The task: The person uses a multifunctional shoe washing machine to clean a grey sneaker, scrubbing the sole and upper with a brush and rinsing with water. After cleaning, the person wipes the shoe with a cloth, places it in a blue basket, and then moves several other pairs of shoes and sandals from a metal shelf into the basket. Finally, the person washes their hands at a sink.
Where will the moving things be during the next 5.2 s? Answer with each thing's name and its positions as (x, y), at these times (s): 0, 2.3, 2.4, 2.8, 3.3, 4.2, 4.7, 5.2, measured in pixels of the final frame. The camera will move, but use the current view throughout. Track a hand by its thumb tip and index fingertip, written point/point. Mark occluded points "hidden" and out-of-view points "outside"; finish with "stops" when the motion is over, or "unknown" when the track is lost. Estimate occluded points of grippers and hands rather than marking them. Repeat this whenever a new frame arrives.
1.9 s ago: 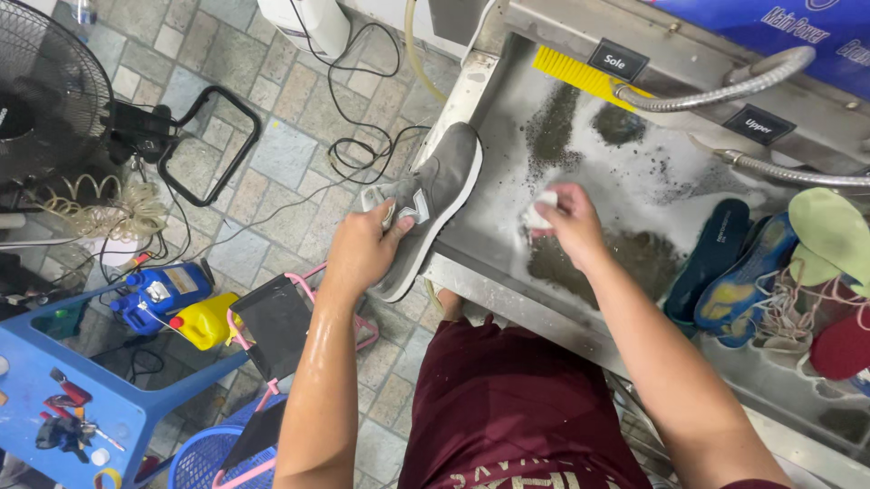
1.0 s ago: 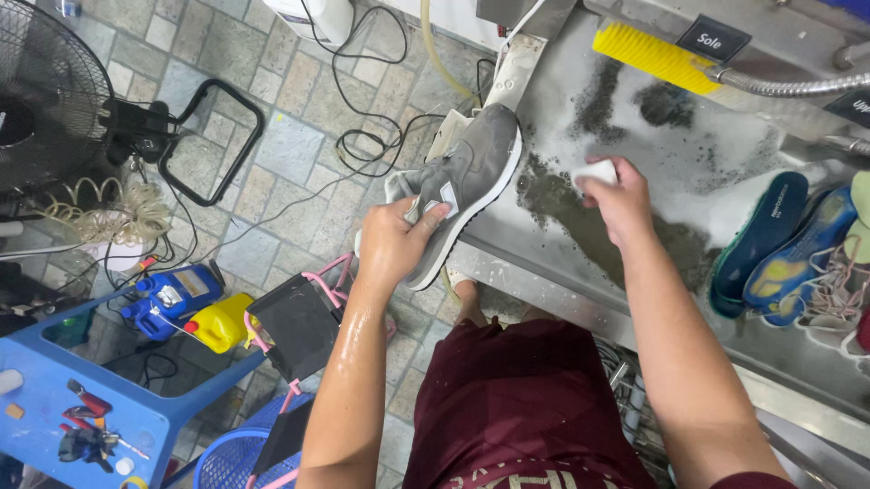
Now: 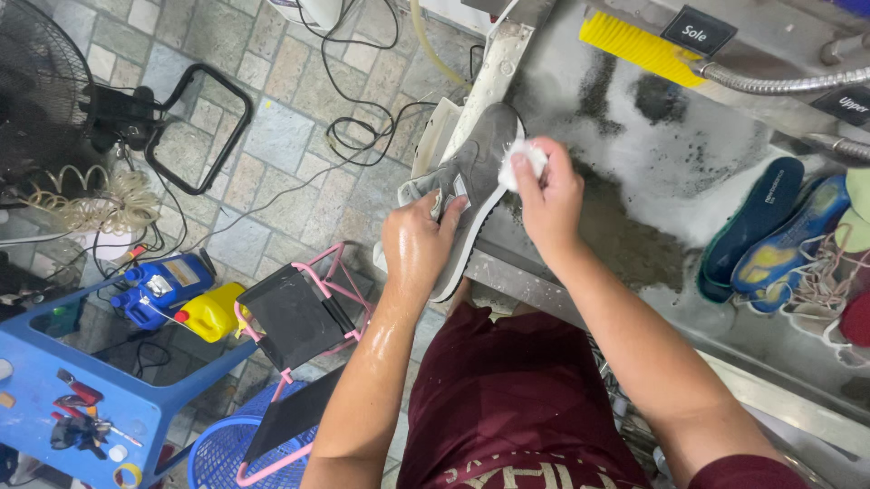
grey New Balance sneaker: (462, 193) (453, 205) (456, 207) (461, 149) (462, 144) (473, 152) (497, 180) (533, 199)
small white sponge: (522, 164) hidden hidden (493, 183) (502, 188) (531, 204) (573, 204) (608, 182)
left hand: (464, 200)/(443, 197) (451, 250)/(419, 259) (451, 243)/(423, 255) (462, 193)/(440, 202) (465, 194)/(443, 210) (487, 211)/(475, 214) (527, 209)/(514, 220) (571, 234)/(556, 214)

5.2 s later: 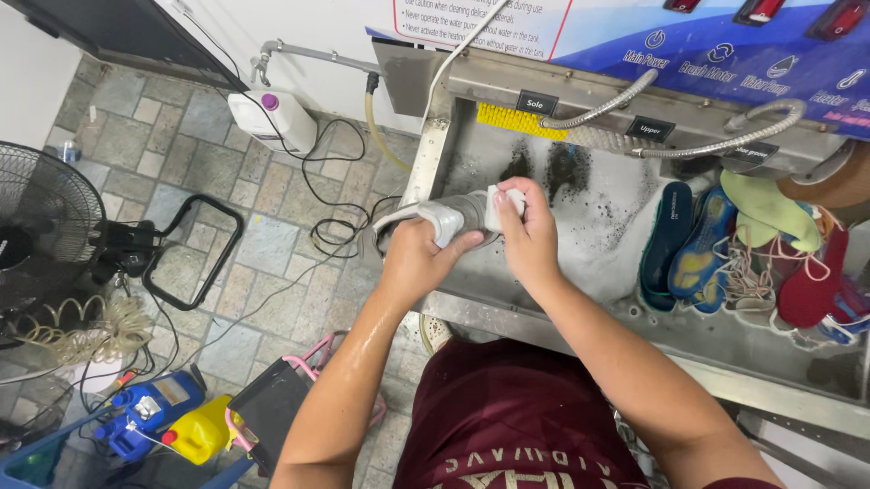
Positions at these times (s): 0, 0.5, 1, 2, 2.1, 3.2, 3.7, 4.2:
grey New Balance sneaker: (446, 221) (455, 242) (444, 239) (429, 230) (429, 232) (414, 223) (433, 249) (436, 253)
small white sponge: (506, 206) (512, 198) (482, 226) (445, 267) (458, 243) (436, 268) (475, 160) (449, 303)
left hand: (478, 241)/(466, 230) (470, 195)/(468, 202) (454, 170)/(456, 171) (436, 152)/(438, 153) (433, 155)/(436, 156) (398, 147)/(400, 149) (429, 173)/(431, 177) (441, 180)/(442, 182)
right hand: (504, 205)/(505, 196) (501, 201)/(512, 190) (472, 226)/(485, 216) (440, 261)/(448, 253) (449, 237)/(457, 231) (426, 265)/(431, 258) (465, 159)/(474, 153) (445, 296)/(451, 285)

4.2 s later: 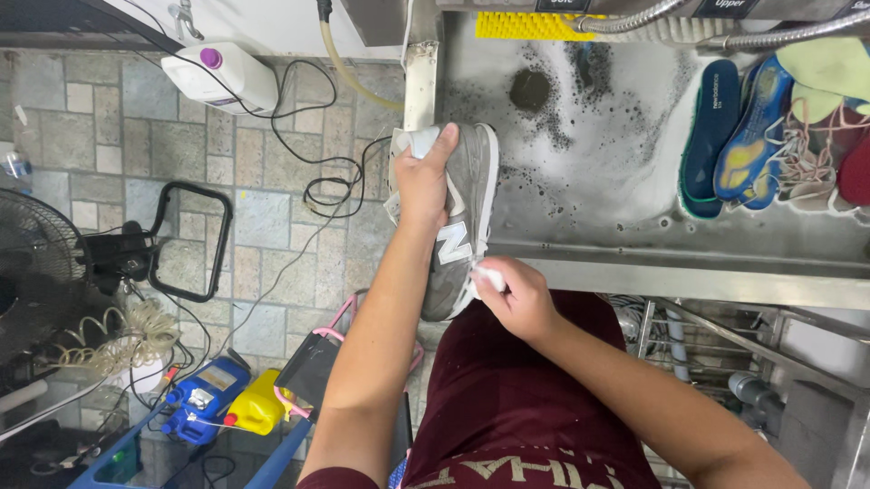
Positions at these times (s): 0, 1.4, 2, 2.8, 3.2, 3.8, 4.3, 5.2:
grey New Balance sneaker: (458, 221) (506, 223) (532, 177) (400, 219) (438, 228) (441, 232) (441, 236) (460, 203)
small white sponge: (487, 280) (548, 244) (588, 164) (448, 227) (442, 112) (491, 291) (445, 139) (532, 245)
left hand: (449, 132)/(449, 134) (481, 155)/(480, 154) (561, 251)/(561, 220) (448, 302)/(440, 289) (460, 319)/(444, 315) (462, 320)/(456, 310) (464, 321)/(460, 309) (495, 273)/(484, 283)
right hand: (480, 272)/(484, 259) (541, 250)/(551, 235) (577, 161)/(573, 152) (448, 227)/(440, 215) (430, 106)/(437, 95) (478, 286)/(479, 275) (443, 139)/(436, 126) (527, 247)/(521, 229)

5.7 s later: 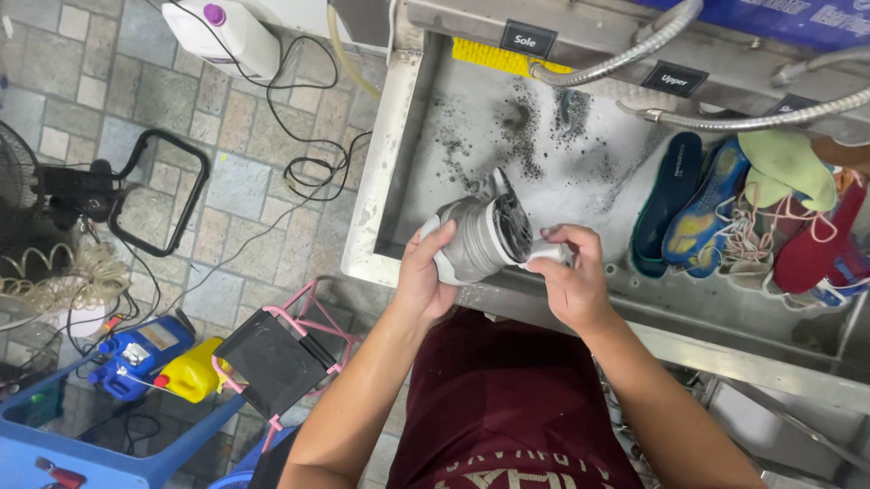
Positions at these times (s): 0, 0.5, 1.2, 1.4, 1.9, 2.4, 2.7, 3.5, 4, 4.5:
grey New Balance sneaker: (476, 234) (520, 234) (567, 249) (598, 269) (649, 292) (616, 228) (595, 210) (643, 217) (778, 285) hidden
small white sponge: (548, 254) (604, 223) (680, 257) (679, 276) (585, 347) (605, 344) (621, 318) (591, 435) outside outside
left hand: (447, 223)/(460, 212) (453, 235)/(484, 222) (529, 239)/(540, 219) (552, 282)/(544, 267) (591, 317)/(584, 302) (526, 269)/(530, 263) (501, 252)/(509, 251) (619, 189)/(628, 181) (789, 256)/(826, 265) unknown
right hand: (535, 262)/(527, 263) (602, 235)/(594, 231) (683, 256)/(688, 246) (684, 277)/(698, 274) (586, 344)/(600, 339) (602, 349)/(624, 342) (619, 325)/(641, 316) (594, 450)/(607, 434) outside outside

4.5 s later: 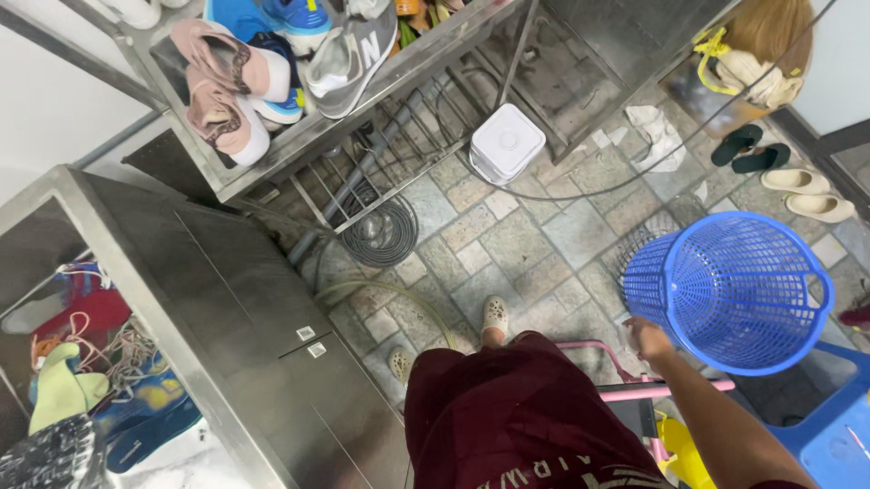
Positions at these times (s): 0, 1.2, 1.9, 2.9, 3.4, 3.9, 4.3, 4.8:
grey New Balance sneaker: hidden (291, 286) (533, 244) (522, 219) (492, 196) (485, 204) (461, 191) (415, 183)
small white sponge: (633, 336) hidden hidden (500, 282) (608, 329) (595, 304) (587, 283) (578, 257)
blue plastic basket: (734, 292) (734, 292) (774, 271) (466, 210) stops
grey New Balance sneaker: (351, 60) (351, 60) (351, 60) (351, 60) (351, 60) (351, 60) (351, 60) (350, 41)
right hand: (627, 326)/(615, 313) (596, 377)/(606, 370) (654, 298)/(683, 297) (508, 294)/(505, 277) (601, 315)/(609, 311) (589, 302)/(591, 290) (614, 282)/(613, 276) (568, 250)/(567, 241)

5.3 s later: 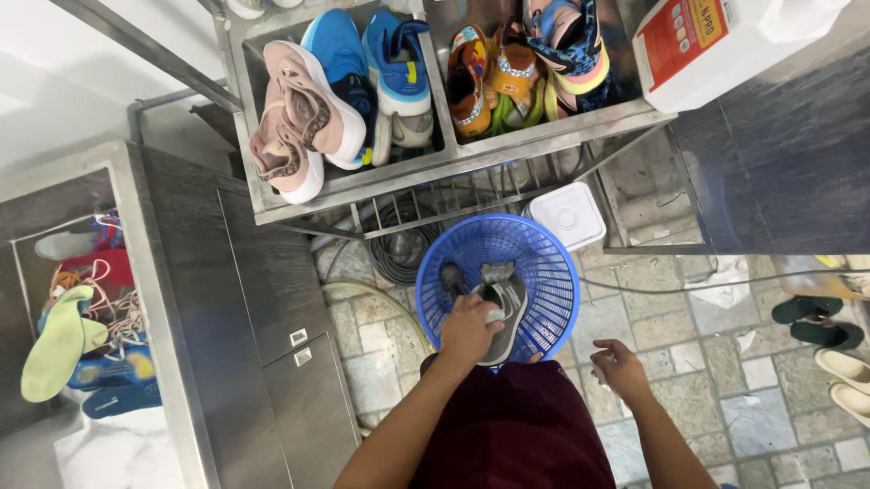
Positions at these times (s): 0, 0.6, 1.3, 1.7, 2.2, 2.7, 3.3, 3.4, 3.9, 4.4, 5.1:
small white sponge: (602, 367) (605, 416) (606, 411) (595, 434) (587, 412) (590, 415) (594, 418) hidden hidden hidden hidden
grey New Balance sneaker: (500, 310) (520, 299) (520, 299) (520, 299) (520, 299) (520, 299) (520, 299) (520, 299) (520, 299) (520, 299) hidden
pink sneaker with white sole: (315, 103) (322, 113) (484, 285) stops
pink sneaker with white sole: (283, 152) (283, 152) (283, 152) (306, 187) (471, 327) stops
blue running shoe: (343, 75) (343, 75) (343, 75) (343, 75) (343, 75) (362, 162) (563, 253) stops
blue running shoe: (398, 65) (398, 65) (398, 65) (398, 65) (398, 65) (398, 65) (398, 65) (403, 64) (445, 217) (502, 301) (502, 301)
left hand: (502, 323)/(494, 302) (357, 155)/(325, 139) (276, 185)/(221, 178) (311, 223)/(293, 222) (400, 204)/(380, 185) (357, 210)/(344, 190) (429, 136)/(412, 87) (432, 120)/(416, 64) (470, 267)/(451, 240) (430, 210)/(416, 195) (373, 124)/(344, 115)
right hand: (591, 361)/(592, 348) (593, 394)/(593, 380) (592, 387)/(594, 374) (584, 413)/(585, 399) (579, 392)/(580, 379) (585, 436)/(586, 424) (590, 399)/(592, 386) (595, 423)/(600, 410) (608, 412)/(605, 407) (571, 327)/(571, 319) (520, 343)/(543, 336)

